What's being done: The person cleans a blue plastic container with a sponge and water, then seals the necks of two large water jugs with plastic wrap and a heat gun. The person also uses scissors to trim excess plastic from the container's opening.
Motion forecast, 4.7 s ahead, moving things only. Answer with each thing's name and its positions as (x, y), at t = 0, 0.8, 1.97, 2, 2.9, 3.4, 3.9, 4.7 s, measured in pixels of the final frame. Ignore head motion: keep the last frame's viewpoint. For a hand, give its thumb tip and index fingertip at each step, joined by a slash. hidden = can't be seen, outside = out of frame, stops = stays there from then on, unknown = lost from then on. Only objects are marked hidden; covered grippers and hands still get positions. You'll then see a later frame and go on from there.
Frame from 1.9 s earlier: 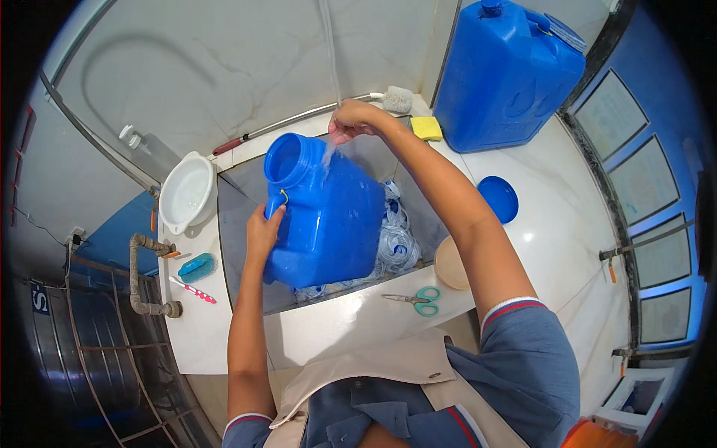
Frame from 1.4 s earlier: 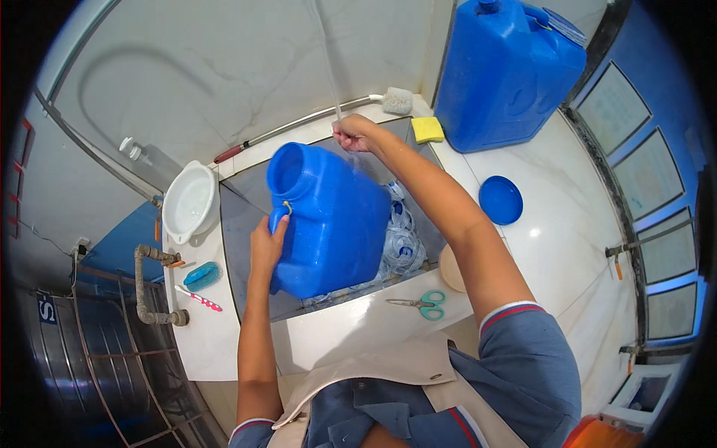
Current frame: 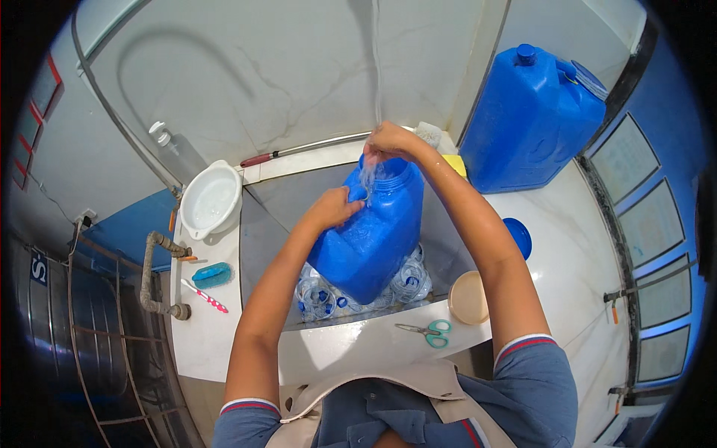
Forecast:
blue plastic jug with open wide mouth: (370, 233) (338, 225) (300, 204) (301, 210) (293, 208) (315, 171) (352, 233) (363, 230)
left hand: (360, 201)/(349, 203) (260, 260)/(270, 262) (192, 281)/(207, 270) (198, 286)/(214, 276) (143, 174)/(156, 146) (212, 36)/(226, 25) (327, 208)/(313, 191) (358, 215)/(339, 212)
right hand: (367, 144)/(362, 149) (348, 170)/(340, 136) (337, 92)/(360, 90) (337, 101)/(359, 99) (365, 193)/(354, 195) (375, 188)/(361, 189) (356, 188)/(358, 162) (365, 138)/(359, 142)

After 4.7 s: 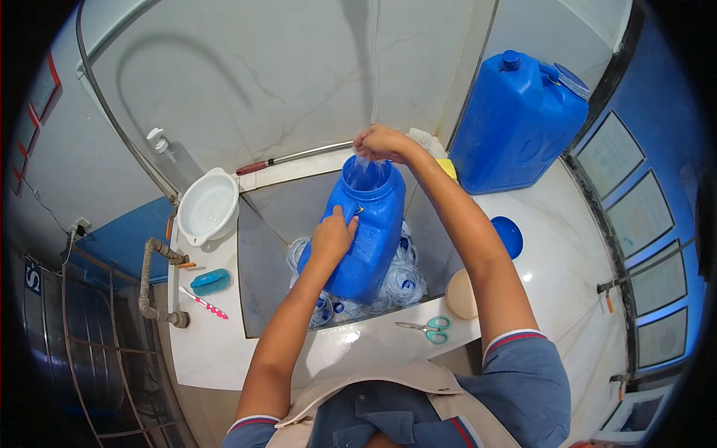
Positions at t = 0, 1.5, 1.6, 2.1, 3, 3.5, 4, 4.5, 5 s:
blue plastic jug with open wide mouth: (361, 233) (363, 231) (365, 230) (363, 232) (358, 233) (365, 226) (366, 229) (305, 199) (279, 189)
left hand: (356, 218)/(337, 216) (367, 197)/(349, 198) (363, 200)/(346, 203) (357, 206)/(343, 201) (356, 207)/(344, 202) (362, 181)/(357, 181) (351, 202)/(351, 210) (252, 259)/(265, 259) (196, 283)/(206, 269)
right hand: (361, 144)/(355, 148) (366, 152)/(371, 160) (361, 166)/(370, 172) (360, 167)/(363, 176) (385, 206)/(381, 203) (364, 145)/(356, 147) (363, 202)/(362, 172) (340, 121)/(340, 99) (329, 90)/(352, 88)

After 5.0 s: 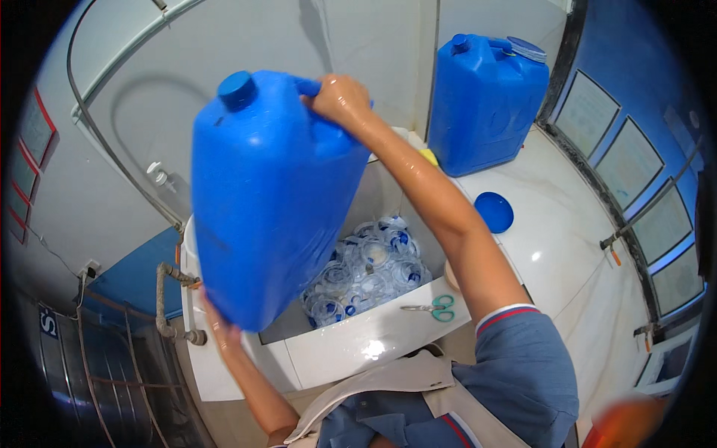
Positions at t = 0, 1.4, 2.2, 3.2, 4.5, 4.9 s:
blue plastic jug with open wide mouth: (274, 196) (295, 211) (310, 207) (353, 235) (355, 237) (327, 231)
left hand: (209, 294)/(218, 282) (167, 206)/(170, 184) (179, 158)/(180, 164) (342, 226)/(329, 220) (349, 197)/(346, 210) (272, 274)/(282, 278)
right hand: (305, 103)/(325, 98) (363, 192)/(355, 196) (394, 176)/(392, 178) (353, 151)/(351, 154) (355, 200)/(349, 174) (319, 167)/(323, 138)

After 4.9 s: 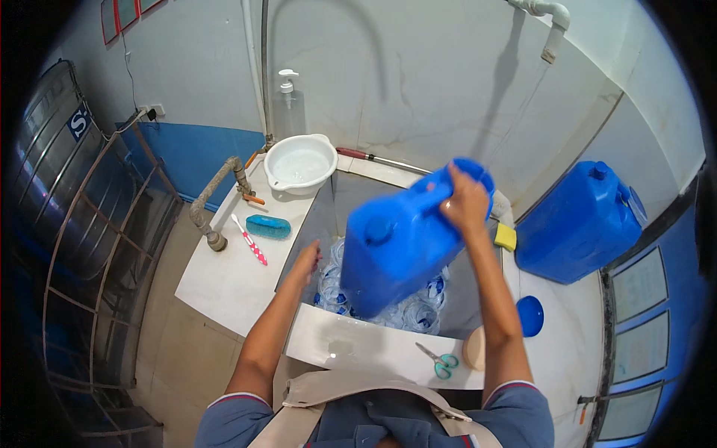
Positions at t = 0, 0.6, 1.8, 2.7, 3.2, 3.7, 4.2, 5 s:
blue plastic jug with open wide mouth: (406, 241) (381, 179) (379, 216) (426, 203) (468, 217) (493, 213) (483, 219) (487, 214)
left hand: (320, 238)/(324, 247) (255, 214)/(280, 215) (262, 234)/(279, 239) (326, 123)/(331, 117) (252, 174)/(253, 176) (234, 163)/(239, 167) (234, 163)/(238, 167) (239, 169)/(238, 169)
right hand: (437, 186)/(455, 165) (502, 129)/(503, 125) (476, 147)/(490, 155) (429, 247)/(441, 239) (418, 253)/(430, 243) (430, 253)/(440, 242) stops

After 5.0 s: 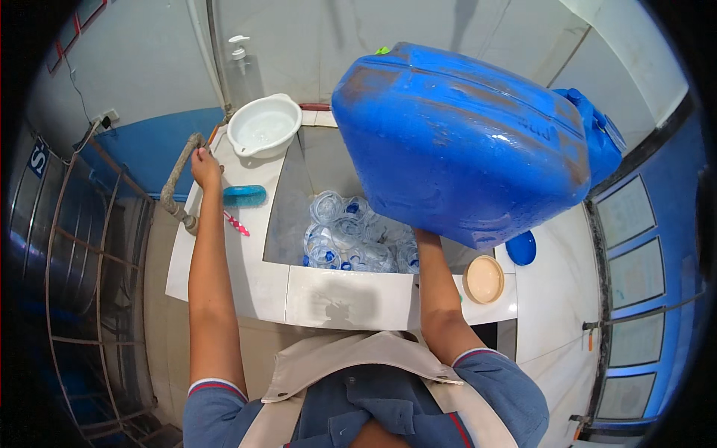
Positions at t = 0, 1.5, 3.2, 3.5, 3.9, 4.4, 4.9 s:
blue plastic jug with open wide mouth: (459, 146) (435, 140) (409, 205) (412, 195) (411, 192) (404, 202) (348, 214)
left hand: (199, 149)/(199, 150) (237, 166)/(225, 161) (413, 192)/(414, 176) (427, 169)/(423, 155) (424, 160)/(413, 146) (407, 182)/(402, 168) (342, 210)/(337, 200)
right hand: (411, 192)/(419, 178) (420, 187)/(413, 175) (426, 187)/(436, 164) (429, 126)/(428, 128) (417, 119)/(412, 123) (422, 125)/(420, 131) (318, 143)/(318, 142)

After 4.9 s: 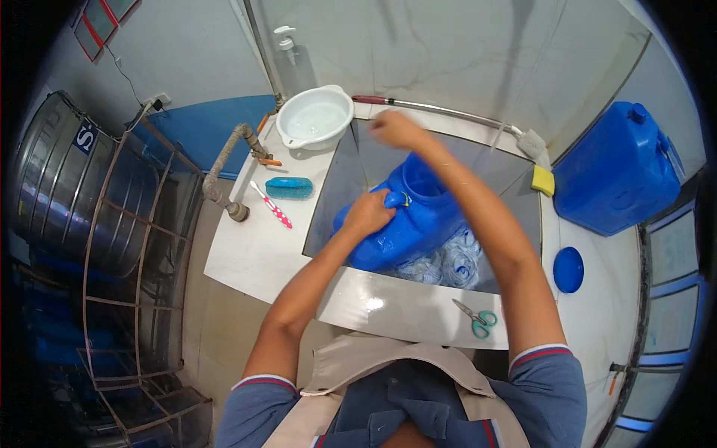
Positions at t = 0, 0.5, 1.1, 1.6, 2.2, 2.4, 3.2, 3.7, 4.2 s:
blue plastic jug with open wide mouth: (401, 215) (403, 225) (392, 196) (403, 201) (404, 201) (405, 200) (406, 192) (443, 217) (462, 208)
teal scrub brush: (289, 187) (359, 143) hidden hidden hidden hidden (523, 186) (552, 221) (552, 221)
left hand: (395, 210)/(391, 199) (387, 225)/(383, 209) (295, 233)/(294, 226) (311, 246)/(309, 240) (310, 236)/(308, 237) (311, 236)/(307, 238) (325, 215)/(325, 211) (413, 206)/(410, 197) (467, 170)/(471, 157)
right hand: (377, 138)/(377, 137) (363, 146)/(364, 141) (486, 132)/(478, 137) (479, 170)/(469, 174) (474, 189)/(469, 192) (492, 161)/(484, 164) (525, 200)/(528, 188) (504, 142)/(503, 144) (484, 124)/(479, 126)

